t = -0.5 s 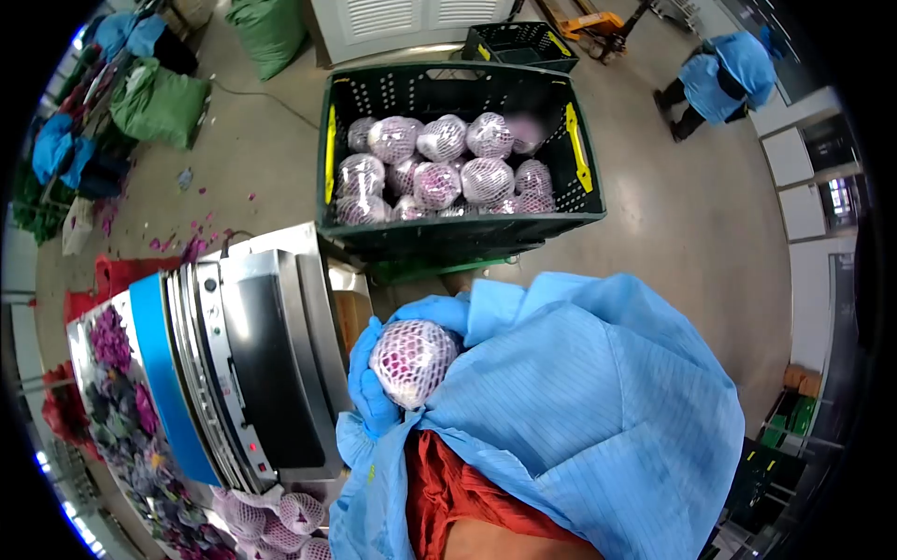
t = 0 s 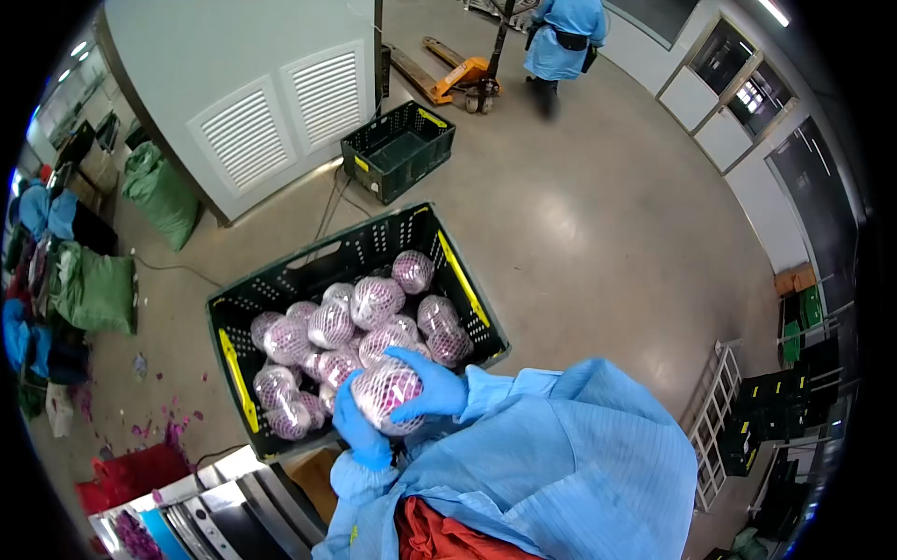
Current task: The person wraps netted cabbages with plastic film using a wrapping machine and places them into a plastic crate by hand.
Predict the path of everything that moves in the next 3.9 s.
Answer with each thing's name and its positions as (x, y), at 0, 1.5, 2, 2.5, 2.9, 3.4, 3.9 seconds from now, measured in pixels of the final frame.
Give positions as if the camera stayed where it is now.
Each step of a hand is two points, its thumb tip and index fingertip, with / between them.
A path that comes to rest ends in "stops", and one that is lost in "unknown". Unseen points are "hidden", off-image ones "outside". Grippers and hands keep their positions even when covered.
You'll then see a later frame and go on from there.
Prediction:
netted purple cabbage wrapped in film: (388, 396) (421, 304) stops
left hand: (344, 390)/(358, 374) (365, 395)/(366, 384) (353, 437)/(353, 425) (423, 475)/(429, 466) (415, 485)/(403, 474) outside outside
right hand: (397, 417)/(390, 351) (425, 289)/(429, 301) (418, 322)/(436, 290) (473, 459)/(467, 466) (443, 459)/(432, 463) outside/(228, 556) outside

